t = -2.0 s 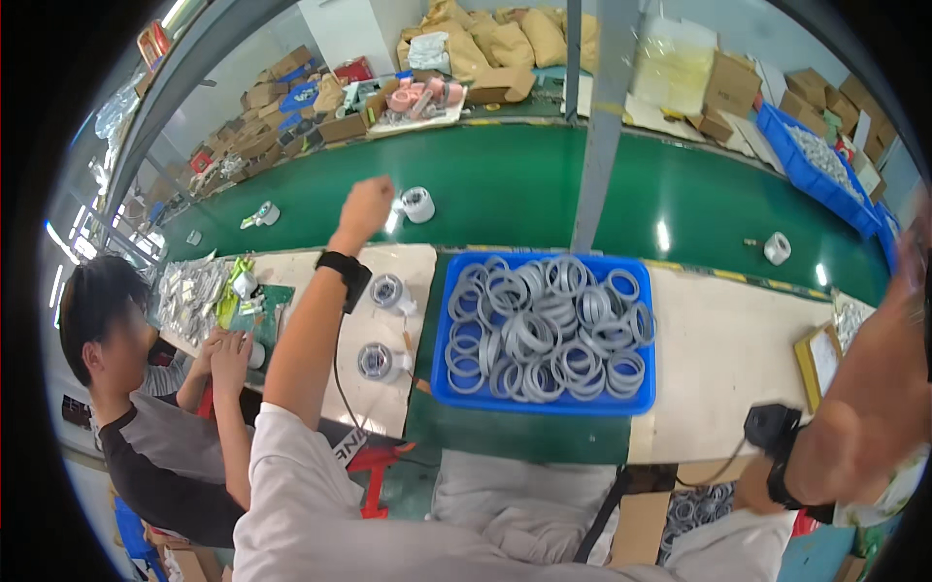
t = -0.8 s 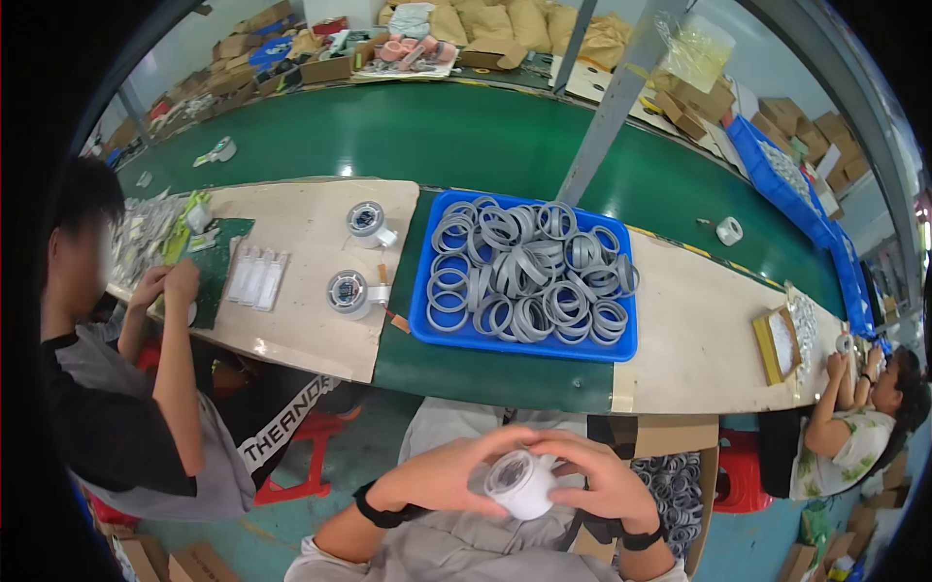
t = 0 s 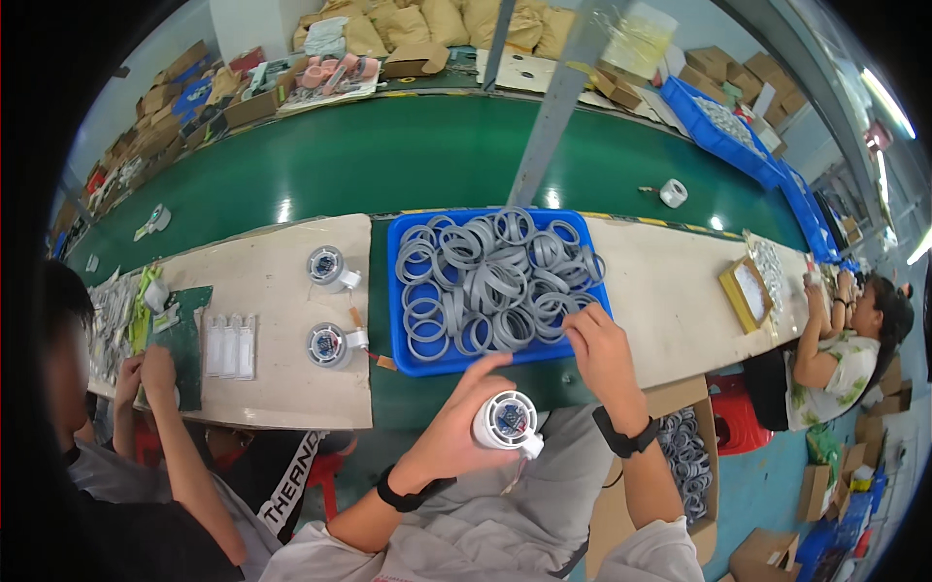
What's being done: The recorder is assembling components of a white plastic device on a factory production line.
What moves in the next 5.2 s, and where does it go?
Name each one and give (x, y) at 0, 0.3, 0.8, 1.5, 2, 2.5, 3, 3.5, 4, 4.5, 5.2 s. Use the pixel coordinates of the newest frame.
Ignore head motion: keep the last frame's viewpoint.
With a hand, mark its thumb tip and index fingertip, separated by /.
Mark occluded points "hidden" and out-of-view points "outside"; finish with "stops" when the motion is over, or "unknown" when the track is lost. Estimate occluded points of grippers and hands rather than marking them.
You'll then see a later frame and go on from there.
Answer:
white plastic device housing: (508, 420) (581, 483) (557, 521) (554, 460) (533, 417) (532, 417) (549, 437) (559, 455) hidden hidden (563, 476)
gray plastic ring: (578, 308) (602, 421) (618, 445) (639, 492) (606, 429) (591, 429) (565, 440) hidden hidden hidden (572, 471)
left hand: (519, 455)/(518, 390) (574, 509)/(599, 457) (570, 550)/(594, 498) (582, 508)/(566, 412) (561, 458)/(531, 363) (566, 454)/(531, 372) (566, 446)/(557, 407) (575, 506)/(573, 448) (542, 479)/(549, 441) (517, 462)/(534, 443) (557, 503)/(556, 456)
right hand: (570, 332)/(570, 328) (608, 440)/(609, 423) (623, 467)/(615, 424) (609, 539)/(678, 477) (568, 475)/(623, 401) (572, 463)/(590, 407) (553, 449)/(568, 389) (556, 447)/(562, 408) (524, 488)/(532, 484) (535, 491)/(545, 487) (568, 481)/(561, 444)

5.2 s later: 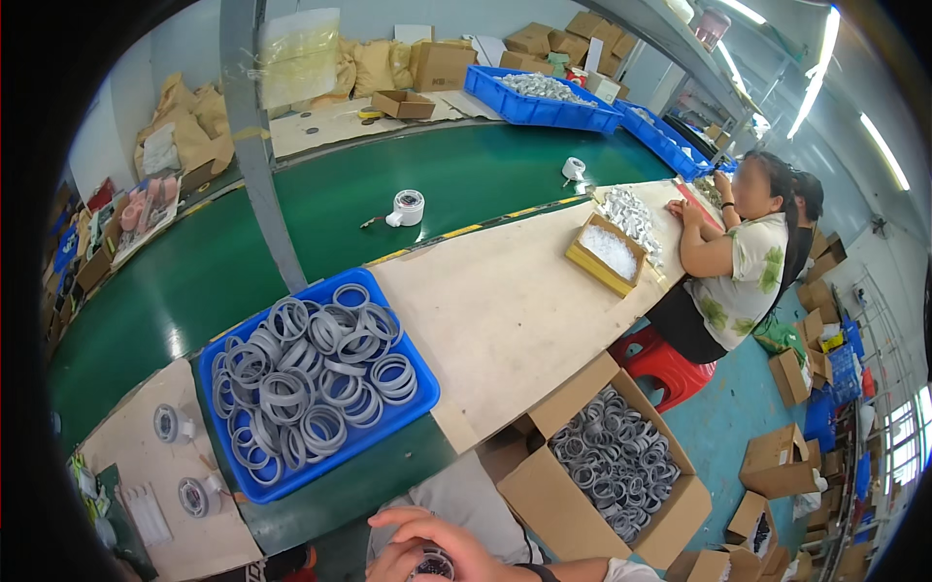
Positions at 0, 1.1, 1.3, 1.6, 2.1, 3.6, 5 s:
white plastic device housing: (430, 566) (408, 568) (404, 569) (402, 557) (272, 562) (163, 469) (163, 469)
gray plastic ring: (431, 562) hidden hidden (402, 551) (261, 560) (160, 469) (160, 469)
left hand: outside/(420, 544) (363, 531)/(408, 519) (366, 534)/(407, 520) (367, 554)/(398, 540) (290, 573)/(256, 531) (306, 524)/(294, 516) (345, 550)/(385, 503)
right hand: (416, 581)/(398, 543) (403, 576)/(390, 536) (399, 579)/(383, 536) (413, 567)/(378, 514) (496, 370)/(493, 347) (444, 252)/(429, 235) (387, 353)/(357, 301)

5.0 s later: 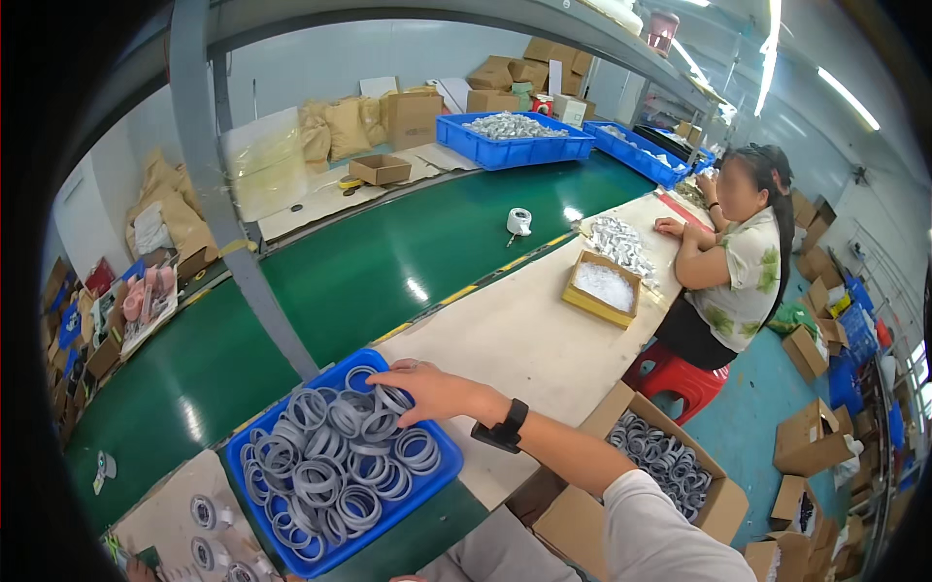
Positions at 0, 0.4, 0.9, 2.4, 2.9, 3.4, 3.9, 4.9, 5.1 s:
white plastic device housing: hidden hidden outside outside (472, 577) outside outside outside outside
gray plastic ring: (393, 396) (444, 563) (469, 577) outside outside outside outside outside outside
left hand: outside/(427, 565) outside outside outside/(450, 560) outside/(433, 559) outside/(432, 567) outside/(439, 578) outside outside
right hand: (407, 424)/(370, 379) outside/(419, 568) outside/(445, 560) outside/(541, 549) outside/(536, 575) outside/(536, 576) outside outside outside

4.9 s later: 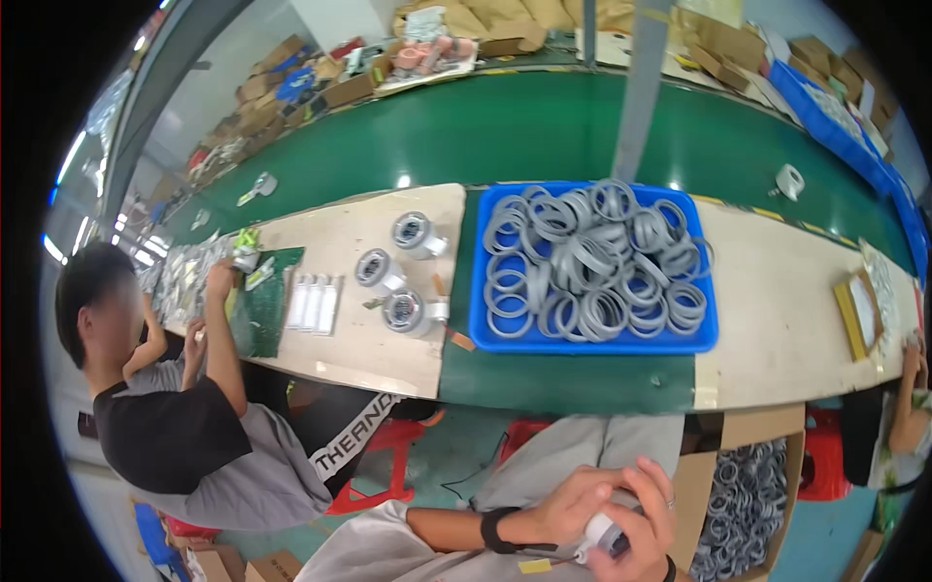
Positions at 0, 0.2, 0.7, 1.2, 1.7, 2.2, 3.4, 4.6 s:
white plastic device housing: (607, 535) (602, 527) (373, 364) (244, 309) stops
gray plastic ring: (617, 538) (610, 524) (369, 361) (244, 311) stops
white plastic device housing: (789, 180) (789, 180) (789, 180) (789, 180) (789, 180) (789, 180) (789, 180) (771, 195)
gray plastic ring: hidden hidden hidden (504, 295) (505, 305) (614, 426) (879, 177) hidden
left hand: (614, 495)/(642, 490) (594, 505)/(619, 466) (392, 374)/(358, 351) (401, 341)/(375, 307) (488, 302)/(478, 294) (589, 413)/(583, 423) (489, 399)/(485, 396) (533, 386)/(523, 397)
right hand: (585, 540)/(603, 508) (587, 515)/(592, 498) (769, 370)/(780, 348) (743, 372)/(746, 361) (741, 371)/(739, 367) (625, 509)/(650, 395) (893, 178)/(867, 137) (769, 183)/(778, 180)

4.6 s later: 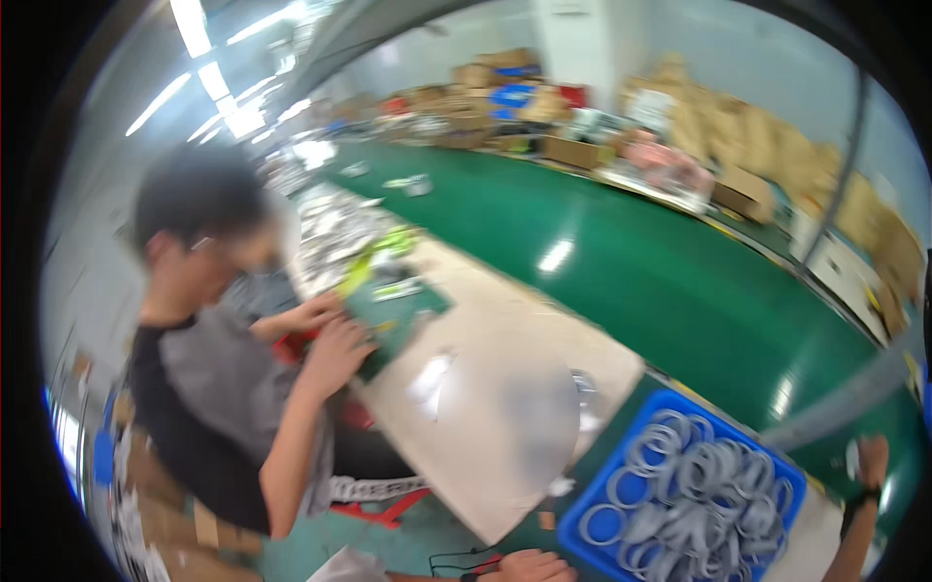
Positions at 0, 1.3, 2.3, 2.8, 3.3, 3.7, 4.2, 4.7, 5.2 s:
white plastic device housing: (855, 460) outside outside outside outside (439, 479) (470, 442) stops
gray plastic ring: hidden outside outside outside outside (437, 477) (468, 442) stops
left hand: (573, 576)/(560, 581) outside outside outside outside (448, 495)/(436, 451) (464, 475)/(447, 438) (586, 573)/(590, 568) (576, 569)/(577, 569)
right hand: (860, 442)/(868, 439) outside outside outside outside outside outside (689, 559)/(681, 506) (680, 544)/(671, 502)

